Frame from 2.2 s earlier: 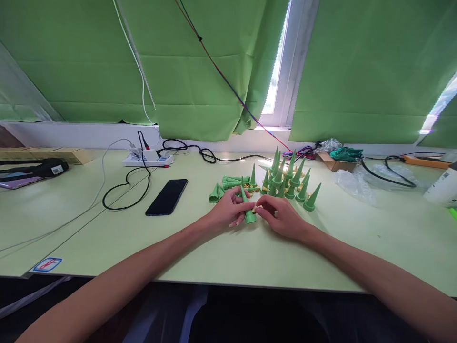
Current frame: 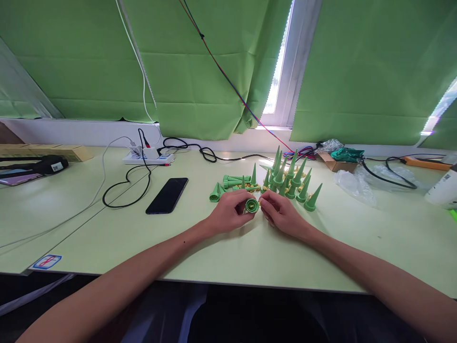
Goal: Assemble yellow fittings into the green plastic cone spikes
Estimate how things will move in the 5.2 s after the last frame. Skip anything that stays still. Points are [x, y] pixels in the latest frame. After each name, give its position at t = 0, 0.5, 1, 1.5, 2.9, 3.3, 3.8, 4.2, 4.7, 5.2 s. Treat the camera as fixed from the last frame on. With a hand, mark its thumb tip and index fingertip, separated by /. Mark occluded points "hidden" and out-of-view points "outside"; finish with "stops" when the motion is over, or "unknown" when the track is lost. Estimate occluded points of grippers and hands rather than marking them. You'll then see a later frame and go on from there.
left hand: [251, 213]/[255, 207] [252, 214]/[257, 209] [254, 211]/[255, 207] [254, 212]/[257, 208] [261, 206]/[255, 205] [259, 210]/[256, 207] [259, 211]/[257, 209] [262, 208]/[254, 205] [259, 212]/[256, 209] [261, 205]/[254, 203]
right hand: [260, 200]/[262, 208] [261, 198]/[270, 215] [260, 202]/[262, 207] [262, 200]/[270, 212] [260, 200]/[267, 213] [260, 201]/[269, 213] [260, 201]/[272, 215] [259, 204]/[262, 212] [260, 204]/[269, 216] [260, 204]/[259, 209]

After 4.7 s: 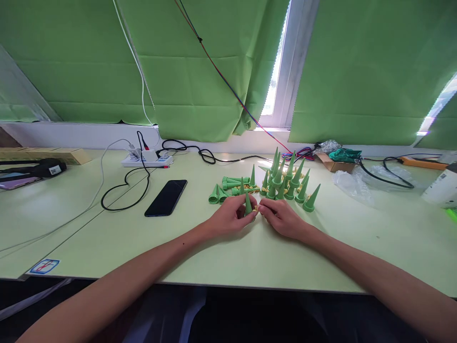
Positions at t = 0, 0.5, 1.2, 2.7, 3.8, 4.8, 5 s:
left hand: [258, 213]/[255, 211] [260, 207]/[253, 205] [257, 211]/[254, 208] [259, 212]/[255, 210] [258, 211]/[254, 210] [262, 221]/[256, 219] [261, 215]/[257, 206]
right hand: [260, 206]/[269, 217] [259, 205]/[258, 210] [260, 206]/[260, 212] [263, 209]/[259, 214] [261, 208]/[261, 215] [258, 206]/[261, 210] [263, 202]/[266, 203]

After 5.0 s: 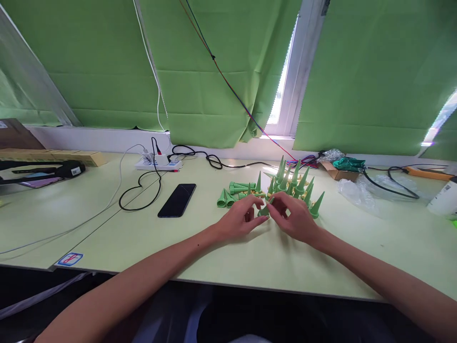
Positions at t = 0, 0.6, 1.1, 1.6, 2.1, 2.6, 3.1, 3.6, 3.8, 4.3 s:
green plastic cone spike: [265, 210] [272, 166] [272, 173] [273, 173] [274, 173] [272, 179] stops
green plastic cone spike: [222, 199] [222, 199] [222, 199] [222, 199] [222, 199] [222, 199] [222, 199] [222, 199] [223, 200] [221, 186]
left hand: [267, 218]/[263, 209] [263, 217]/[259, 221] [265, 218]/[260, 225] [265, 219]/[261, 226] [266, 220]/[261, 226] [266, 220]/[262, 226] [267, 227]/[255, 235] [221, 189]/[219, 188] [222, 193]/[219, 191] [224, 187]/[221, 182]
right hand: [269, 206]/[272, 207] [272, 148]/[270, 153] [275, 157]/[271, 161] [278, 157]/[274, 161] [280, 158]/[276, 161] [276, 154]/[274, 157] [247, 185]/[249, 184] [256, 197]/[258, 194] [263, 208]/[266, 212] [267, 209]/[269, 207]

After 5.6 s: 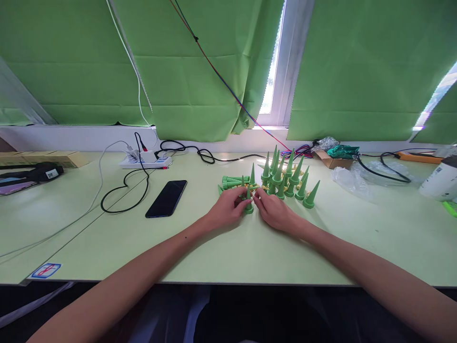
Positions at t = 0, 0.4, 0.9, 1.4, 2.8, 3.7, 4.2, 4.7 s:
green plastic cone spike: [248, 202] [249, 198] [248, 197] [245, 192] [246, 194] [248, 193] [254, 189] [256, 199]
left hand: [251, 199]/[248, 205] [252, 204]/[248, 206] [252, 204]/[245, 206] [251, 192]/[247, 196] [253, 193]/[250, 194] [252, 200]/[251, 199] [245, 186]/[242, 207] [249, 191]/[253, 211]
right hand: [256, 197]/[256, 203] [255, 199]/[255, 204] [254, 197]/[254, 204] [255, 195]/[254, 191] [254, 193]/[255, 200] [253, 192]/[261, 208] [263, 182]/[265, 198] [260, 187]/[265, 202]

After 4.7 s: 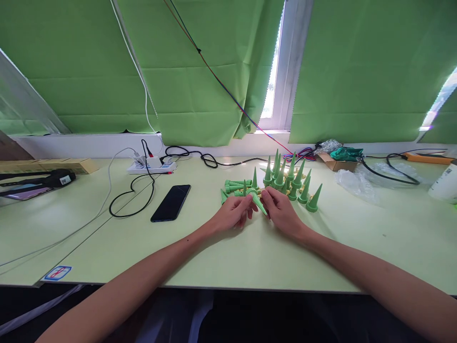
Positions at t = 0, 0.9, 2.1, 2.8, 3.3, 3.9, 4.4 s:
left hand: [252, 195]/[255, 214] [261, 211]/[259, 207] [249, 192]/[250, 213] [255, 200]/[252, 210] [259, 205]/[255, 208] [258, 208]/[258, 205] [253, 196]/[249, 212]

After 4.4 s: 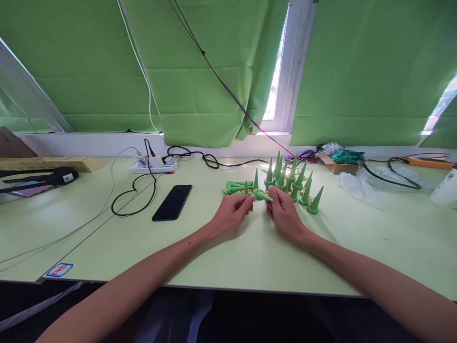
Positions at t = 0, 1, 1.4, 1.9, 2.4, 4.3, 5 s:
green plastic cone spike: [261, 195] [259, 206] [258, 203] [256, 201] [257, 202] [259, 194] [259, 208]
left hand: [254, 198]/[250, 213] [261, 207]/[254, 213] [261, 212]/[257, 209] [262, 210]/[256, 203] [251, 192]/[253, 214] [253, 196]/[255, 214] [259, 204]/[254, 215]
right hand: [270, 188]/[272, 203] [263, 192]/[268, 207] [262, 194]/[269, 210] [262, 194]/[270, 210] [264, 194]/[268, 209] [268, 190]/[269, 206] [263, 193]/[268, 209]

